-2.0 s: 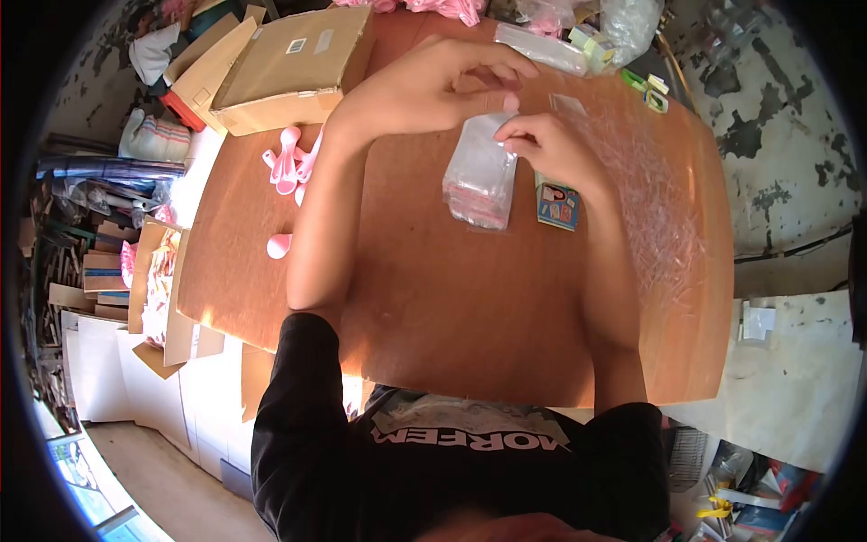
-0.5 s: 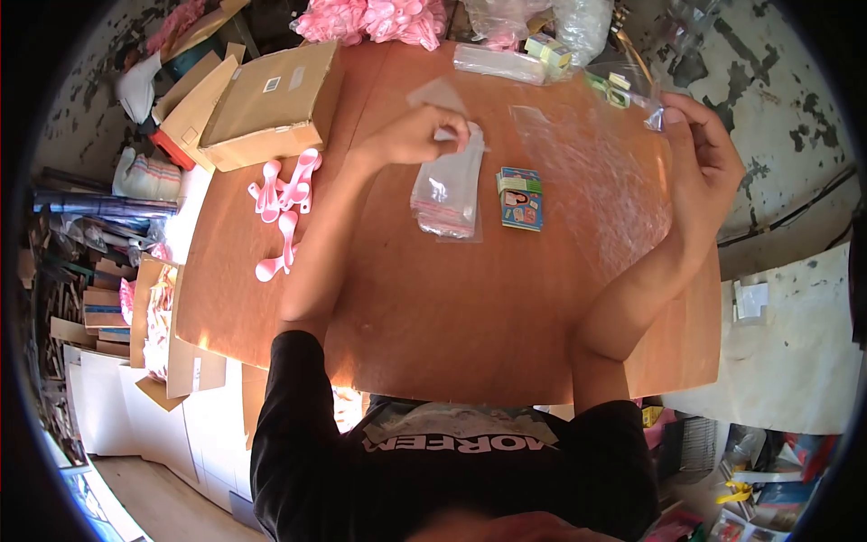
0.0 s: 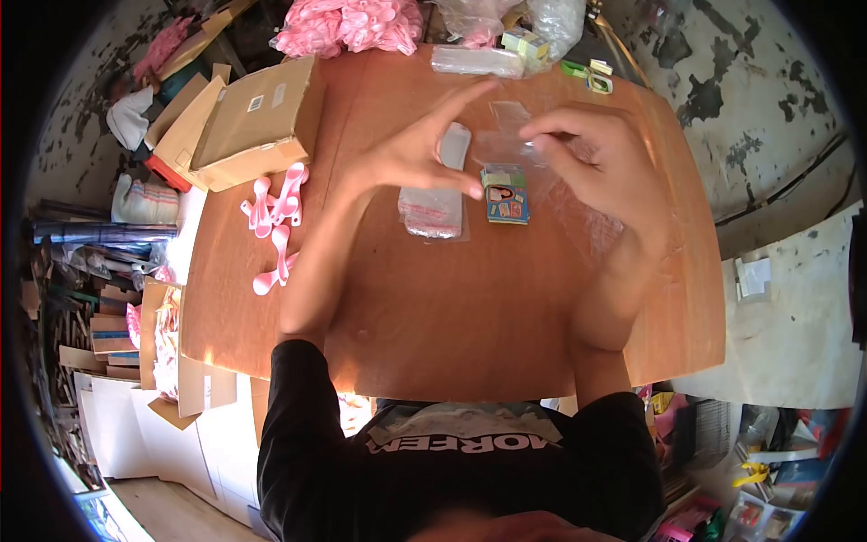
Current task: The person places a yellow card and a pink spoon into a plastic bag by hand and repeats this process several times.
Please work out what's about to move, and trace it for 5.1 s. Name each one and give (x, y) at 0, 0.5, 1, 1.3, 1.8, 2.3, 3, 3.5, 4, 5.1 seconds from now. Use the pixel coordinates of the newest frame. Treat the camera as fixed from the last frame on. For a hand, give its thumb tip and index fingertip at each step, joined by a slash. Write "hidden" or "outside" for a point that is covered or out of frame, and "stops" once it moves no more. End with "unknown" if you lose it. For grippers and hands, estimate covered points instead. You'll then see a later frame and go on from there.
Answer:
clear plastic bag: (504, 146) (421, 95) (402, 131) (384, 128) (381, 126) (434, 137) (439, 145) (434, 136) (448, 135) (434, 157)
yellow card with printed front: (507, 196) (507, 196) (507, 196) (507, 196) (498, 192) (505, 57) (491, 88) (484, 97) (458, 126) (436, 172)
left hand: (490, 175)/(497, 117) (441, 89)/(431, 55) (421, 76)/(417, 40) (401, 72)/(397, 37) (398, 68)/(405, 48) (447, 114)/(458, 113) (453, 119)/(466, 108) (462, 123)/(473, 109) (469, 124)/(477, 109) (469, 121)/(481, 96)
right hand: (541, 137)/(530, 127) (506, 204)/(498, 184) (383, 435)/(377, 442) (459, 297)/(447, 288) (516, 217)/(511, 207) (552, 59)/(555, 49) (536, 76)/(534, 73) (532, 82)/(528, 76) (487, 109)/(486, 100) (464, 134)/(463, 123)

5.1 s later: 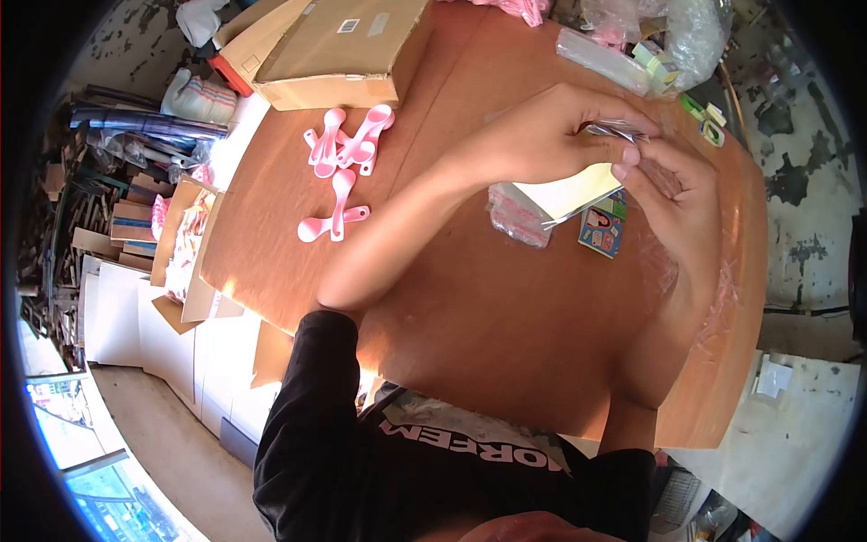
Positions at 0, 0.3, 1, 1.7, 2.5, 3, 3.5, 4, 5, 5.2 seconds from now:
clear plastic bag: (576, 176) (585, 179) (544, 129) (560, 143) (589, 180) (610, 172) (616, 183) (623, 195) (592, 222) (587, 223)
yellow card with printed front: (569, 191) (566, 198) (550, 154) (540, 171) (567, 191) (576, 182) (571, 197) (565, 213) (544, 235) (533, 234)
pink plastic spoon: hidden (367, 135) (367, 135) (460, 117) (657, 120) (618, 150) (608, 171) (613, 190) (612, 210) (604, 212)
left hand: (636, 159)/(652, 132) (638, 180)/(655, 143) (599, 89)/(616, 38) (621, 115)/(644, 66) (644, 164)/(658, 133) (648, 135)/(650, 139) (618, 164)/(623, 153) (641, 152)/(653, 154) (628, 171)/(653, 162) (624, 180)/(652, 169)
right hand: (618, 165)/(620, 151) (614, 178)/(606, 161) (412, 154)/(391, 137) (552, 116)/(573, 76) (676, 135)/(734, 103) (670, 139)/(679, 128) (661, 160)/(660, 147) (713, 182)/(714, 165) (662, 182)/(676, 165) (654, 179)/(667, 162)

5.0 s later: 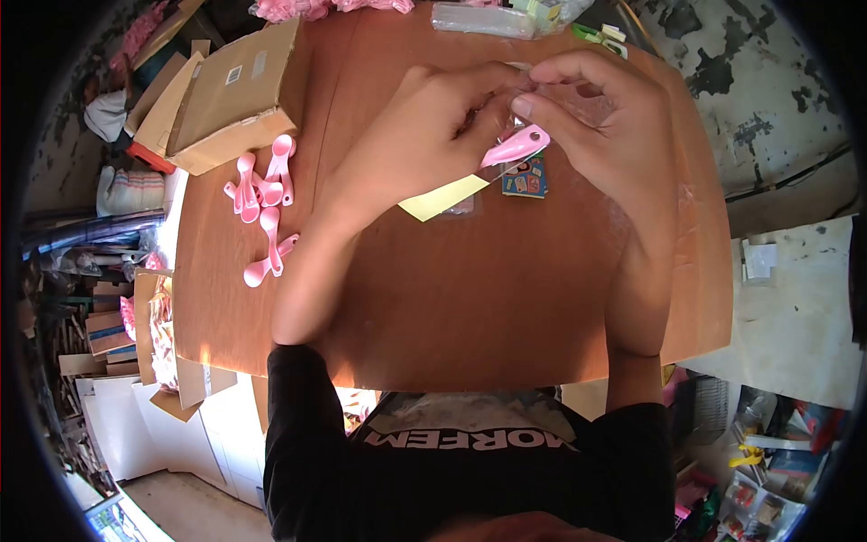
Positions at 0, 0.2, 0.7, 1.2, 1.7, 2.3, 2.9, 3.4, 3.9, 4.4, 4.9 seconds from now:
clear plastic bag: (477, 163) (475, 167) (495, 175) (491, 117) (484, 122) (476, 87) (486, 91) (496, 98) (492, 115) (489, 118) (485, 111)
yellow card with printed front: (444, 195) (436, 198) (452, 201) (467, 149) (464, 156) (477, 140) (483, 120) (495, 116) (490, 134) stops
pink plastic spoon: (509, 148) (504, 154) (515, 171) (508, 105) (509, 117) (483, 93) (494, 67) (506, 58) (502, 65) stops
left hand: (495, 101)/(520, 83) (495, 111)/(523, 91) (517, 130)/(546, 120) (486, 46)/(500, 49) (492, 59)/(507, 66) (504, 110)/(496, 27) (506, 78)/(491, 20) (465, 43)/(474, 26) (451, 48)/(468, 33) (433, 63)/(468, 50) (438, 60)/(444, 37)
right hand: (530, 96)/(540, 75) (525, 98)/(533, 78) (575, 109)/(562, 112) (655, 154)/(658, 153) (529, 84)/(522, 64) (505, 49)/(504, 45) (514, 54)/(505, 43) (541, 41)/(534, 28) (550, 59)/(533, 45) (556, 82)/(532, 63) (536, 93)/(530, 61)

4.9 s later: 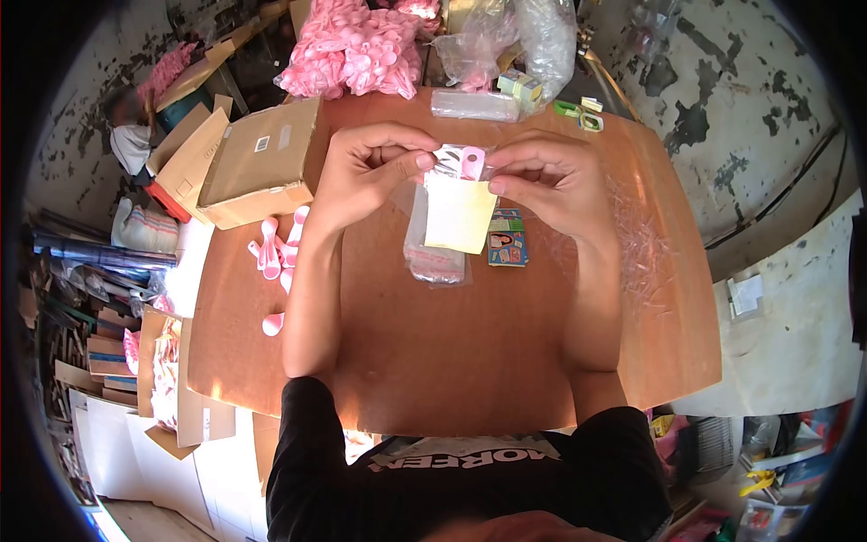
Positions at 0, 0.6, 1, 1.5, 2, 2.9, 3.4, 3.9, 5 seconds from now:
clear plastic bag: (459, 199) (420, 239) (218, 451) hidden hidden hidden hidden hidden hidden
yellow card with printed front: (459, 214) (418, 254) (222, 450) hidden hidden hidden hidden hidden hidden
pink plastic spoon: (471, 167) (427, 204) hidden hidden hidden hidden hidden hidden hidden
clear plastic bag: hidden hidden (504, 179) (504, 179) (511, 170) (454, 197) (405, 165) (440, 166) (450, 168)
yellow card with printed front: (507, 238) (507, 238) (507, 238) (507, 238) (507, 238) (507, 238) (503, 240) (524, 109) (538, 134)
left hand: (428, 162)/(431, 145) (400, 245)/(395, 206) (213, 453)/(202, 454) (178, 379)/(156, 378) (429, 162)/(439, 126) (461, 185)/(465, 168) (411, 131)/(422, 116) (452, 155)/(461, 142) (471, 151)/(480, 141)
right hand: (494, 184)/(489, 160) (489, 206)/(481, 151) (502, 209)/(489, 163) (517, 169)/(507, 145) (508, 195)/(513, 190) (502, 191)/(502, 183) (513, 268)/(512, 257) (550, 116)/(554, 105) (551, 124)/(541, 116)

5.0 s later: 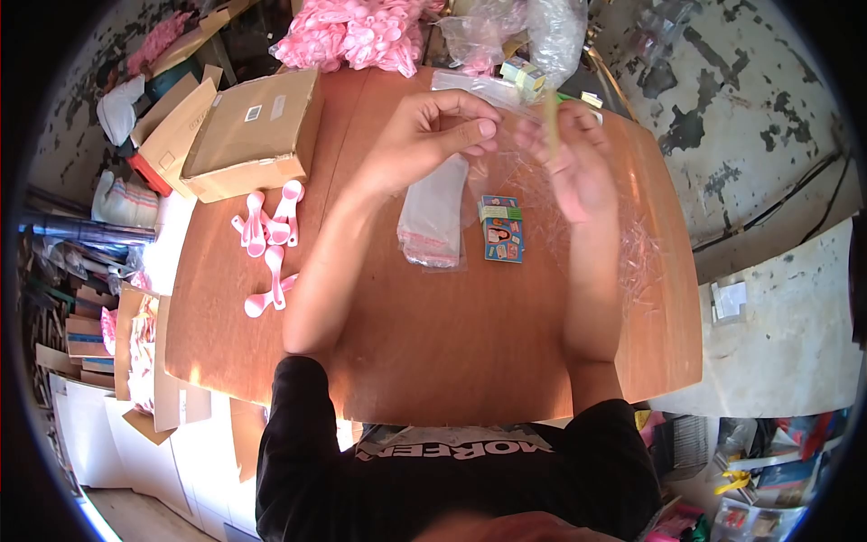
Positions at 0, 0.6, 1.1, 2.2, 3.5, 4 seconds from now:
clear plastic bag: (467, 149) (473, 156) (472, 184) (480, 169) (431, 152) (398, 147)
yellow card with printed front: (551, 125) (524, 112) (545, 102) (489, 158) (445, 171) (432, 170)
left hand: (492, 133)/(501, 125) (509, 136)/(517, 104) (502, 150)/(512, 133) (504, 162)/(516, 125) (442, 122)/(434, 71) (420, 113)/(404, 54)
right hand: (573, 116)/(563, 107) (546, 117)/(539, 109) (599, 113)/(612, 106) (526, 147)/(525, 134) (468, 144)/(467, 132) (295, 223)/(284, 214)

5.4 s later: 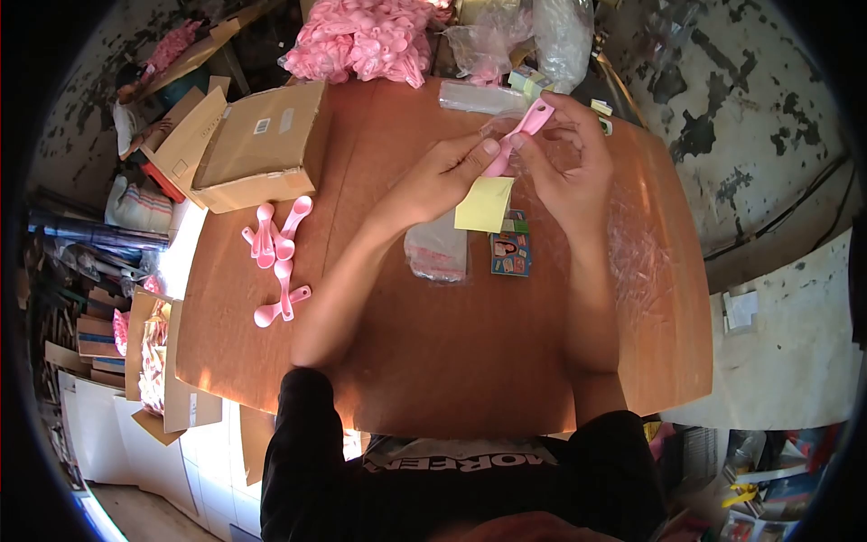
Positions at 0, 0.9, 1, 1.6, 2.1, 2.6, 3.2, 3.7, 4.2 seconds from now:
clear plastic bag: (485, 190) (477, 209) (476, 212) (507, 196) (464, 170) (495, 162) (506, 207) (502, 182) (500, 189)
yellow card with printed front: (484, 205) (455, 235) (452, 236) (475, 230) (455, 196) (480, 189) (492, 232) (496, 203) (495, 208)
pink plastic spoon: (518, 138) (503, 198) (504, 201) (517, 207) (489, 158) (521, 168) (520, 193) (509, 161) (511, 157)
left hand: (498, 153)/(511, 152) (497, 154)/(510, 149) (499, 161)/(512, 153) (515, 175)/(528, 160) (472, 119)/(479, 122) (483, 126)/(487, 96) (521, 208)/(527, 165) (508, 171)/(509, 136) (487, 135)/(491, 121)
right hand: (520, 134)/(543, 100) (521, 154)/(526, 141) (523, 156)/(528, 144) (559, 155)/(557, 146) (576, 175)/(578, 161) (530, 108)/(530, 107) (536, 138)/(535, 135) (525, 156)/(517, 142) (537, 142)/(533, 133)

